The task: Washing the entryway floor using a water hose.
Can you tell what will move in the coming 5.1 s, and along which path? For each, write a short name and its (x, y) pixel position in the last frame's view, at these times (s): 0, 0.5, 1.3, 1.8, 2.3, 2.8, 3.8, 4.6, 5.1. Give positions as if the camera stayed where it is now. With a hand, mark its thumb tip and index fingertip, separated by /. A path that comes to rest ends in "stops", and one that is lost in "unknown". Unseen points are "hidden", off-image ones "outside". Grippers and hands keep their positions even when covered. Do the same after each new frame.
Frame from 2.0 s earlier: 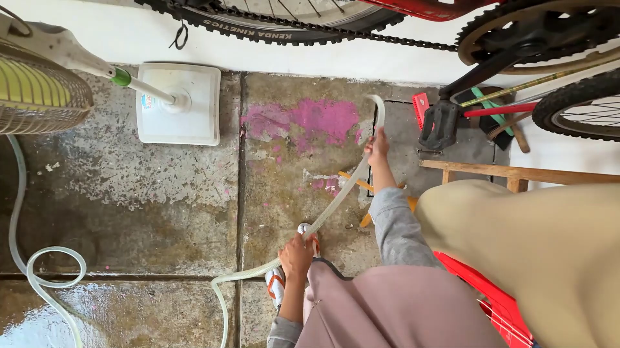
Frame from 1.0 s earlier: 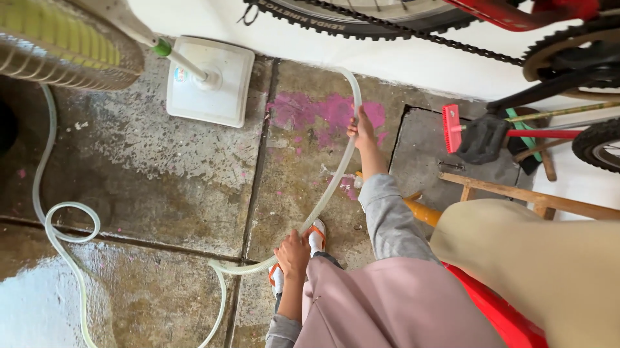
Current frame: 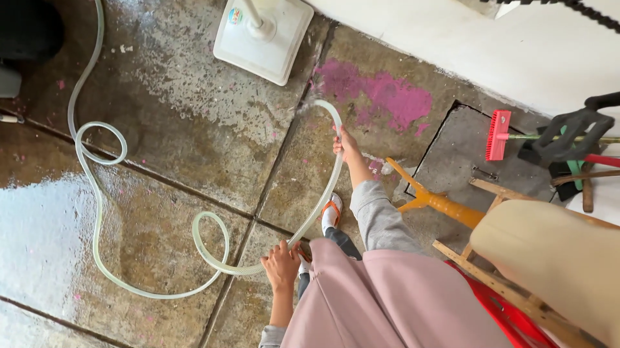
translucent white water hose: (304, 228) (222, 285) (233, 284) (251, 280) (301, 305) (343, 324) outside (352, 339) (334, 317)
left hand: (296, 243)/(286, 250) (272, 261)/(263, 265) (214, 302)/(203, 305) (228, 299)/(217, 296) (287, 324)/(274, 316) (335, 342)/(323, 328) outside/(324, 347) outside/(321, 337) (321, 332)/(308, 322)
right hand: (342, 123)/(333, 126) (330, 144)/(321, 147) (310, 200)/(300, 203) (337, 223)/(326, 221) (389, 276)/(380, 271) (429, 318)/(423, 309) outside/(422, 344) (425, 345)/(420, 339) (406, 318)/(400, 314)

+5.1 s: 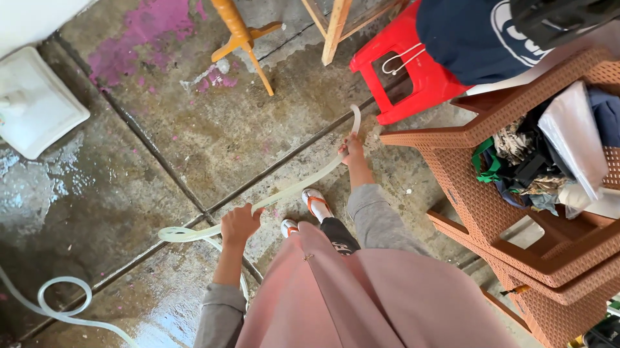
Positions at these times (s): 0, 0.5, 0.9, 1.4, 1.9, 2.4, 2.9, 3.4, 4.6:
translucent white water hose: (286, 192) (250, 244) (238, 261) (274, 212) (318, 187) (333, 173) (371, 151) (378, 151) (308, 209)
left hand: (262, 208)/(250, 215) (226, 269)/(214, 274) (216, 291)/(208, 303) (249, 236)/(237, 244) (291, 202)/(277, 204) (302, 187)/(288, 190) (347, 165)/(332, 170) (353, 166)/(338, 171) (275, 215)/(263, 211)
right hand: (355, 129)/(349, 133) (291, 156)/(286, 162) (261, 164)/(258, 169) (320, 129)/(316, 133) (382, 132)/(376, 135) (409, 137)/(405, 135) (463, 109)/(457, 106) (462, 107)/(451, 106) (377, 188)/(370, 187)

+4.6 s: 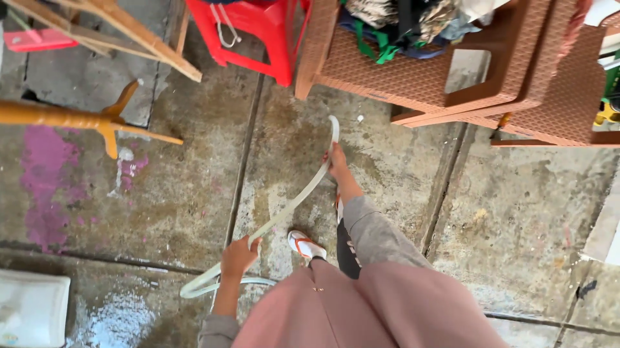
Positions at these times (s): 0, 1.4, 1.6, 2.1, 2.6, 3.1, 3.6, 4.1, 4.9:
translucent white water hose: (289, 208) (338, 153) (338, 159) (335, 165) (337, 174) (360, 194) (400, 205) (420, 220) (461, 241)
left hand: (259, 238)/(249, 242) (317, 165)/(304, 169) (319, 168)/(305, 173) (317, 173)/(302, 178) (316, 175)/(301, 176) (339, 189)/(325, 184) (382, 198)/(368, 191) (421, 221)/(409, 215) (453, 179)/(437, 176)
right hand: (335, 140)/(330, 144) (401, 131)/(393, 123) (394, 123)/(385, 118) (387, 123)/(379, 119) (398, 151)/(389, 146) (429, 197)/(421, 189) (469, 211)/(460, 201) (510, 224)/(499, 215) (551, 248)/(537, 240)

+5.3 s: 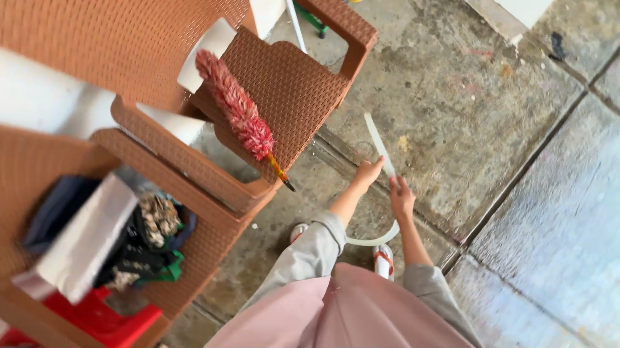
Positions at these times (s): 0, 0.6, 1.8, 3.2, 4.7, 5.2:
translucent white water hose: (383, 239) (323, 223) (341, 135) (386, 205) (420, 12) outside
left hand: (384, 154)/(375, 167) (328, 182)/(329, 191) (338, 170)/(327, 158) (353, 165)/(345, 151) (403, 34)/(405, 44) (365, 2)/(374, 7)
right hand: (391, 177)/(397, 173) (311, 234)/(325, 227) (352, 146)/(343, 149) (405, 150)/(395, 154) (432, 20)/(435, 14) outside

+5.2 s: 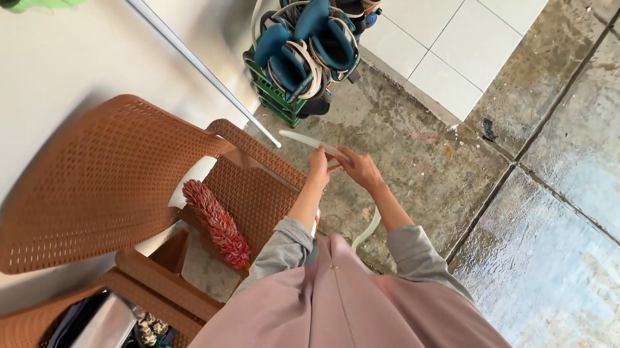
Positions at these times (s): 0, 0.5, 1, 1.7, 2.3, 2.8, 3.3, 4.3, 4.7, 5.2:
translucent white water hose: (331, 151) (316, 158) (356, 150) (382, 117) (402, 100) (449, 84) (451, 92) (492, 87) (497, 83) (500, 84)
left hand: (322, 145)/(329, 147) (305, 150)/(311, 152) (333, 161)/(332, 165) (347, 163)/(336, 161) (360, 125)/(355, 121) (419, 102)/(419, 104) (452, 58)/(455, 68) (492, 93)/(488, 100) (500, 89)/(495, 99) (493, 97)/(489, 99)
right hand: (338, 158)/(338, 146) (319, 163)/(322, 152) (362, 158)/(365, 151) (387, 126)/(392, 120) (404, 108)/(409, 104) (446, 98)/(457, 90) (454, 96)/(469, 89) (521, 74)/(497, 86) (530, 49)/(505, 61) (562, 20)/(526, 41)

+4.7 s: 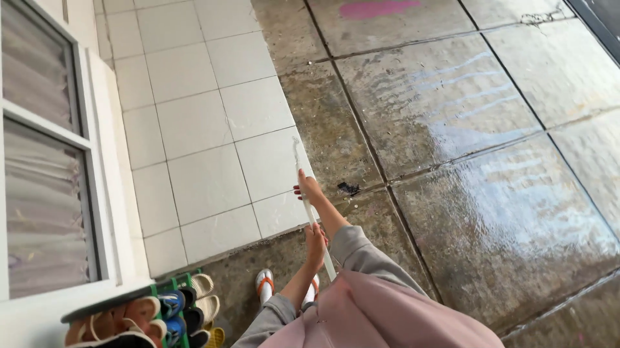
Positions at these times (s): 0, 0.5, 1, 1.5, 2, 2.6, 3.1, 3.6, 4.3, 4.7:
translucent white water hose: (309, 211) (311, 215) (304, 193) (307, 201) (305, 220) (298, 228) (293, 227) (292, 225) stops
left hand: (314, 222)/(320, 227) (318, 221)/(318, 220) (311, 206)/(314, 209) (314, 219)/(314, 215) (313, 245)/(314, 239) (306, 246)/(307, 249) (302, 244)/(303, 246) (300, 242)/(302, 243) stops
right hand: (300, 168)/(297, 181) (293, 152)/(291, 176) (293, 140)/(288, 148) (289, 138)/(287, 157) (288, 162)/(287, 180) (287, 169)/(285, 187) (284, 166)/(282, 185) (284, 164)/(282, 183) (279, 163)/(278, 181) (277, 161)/(276, 179)

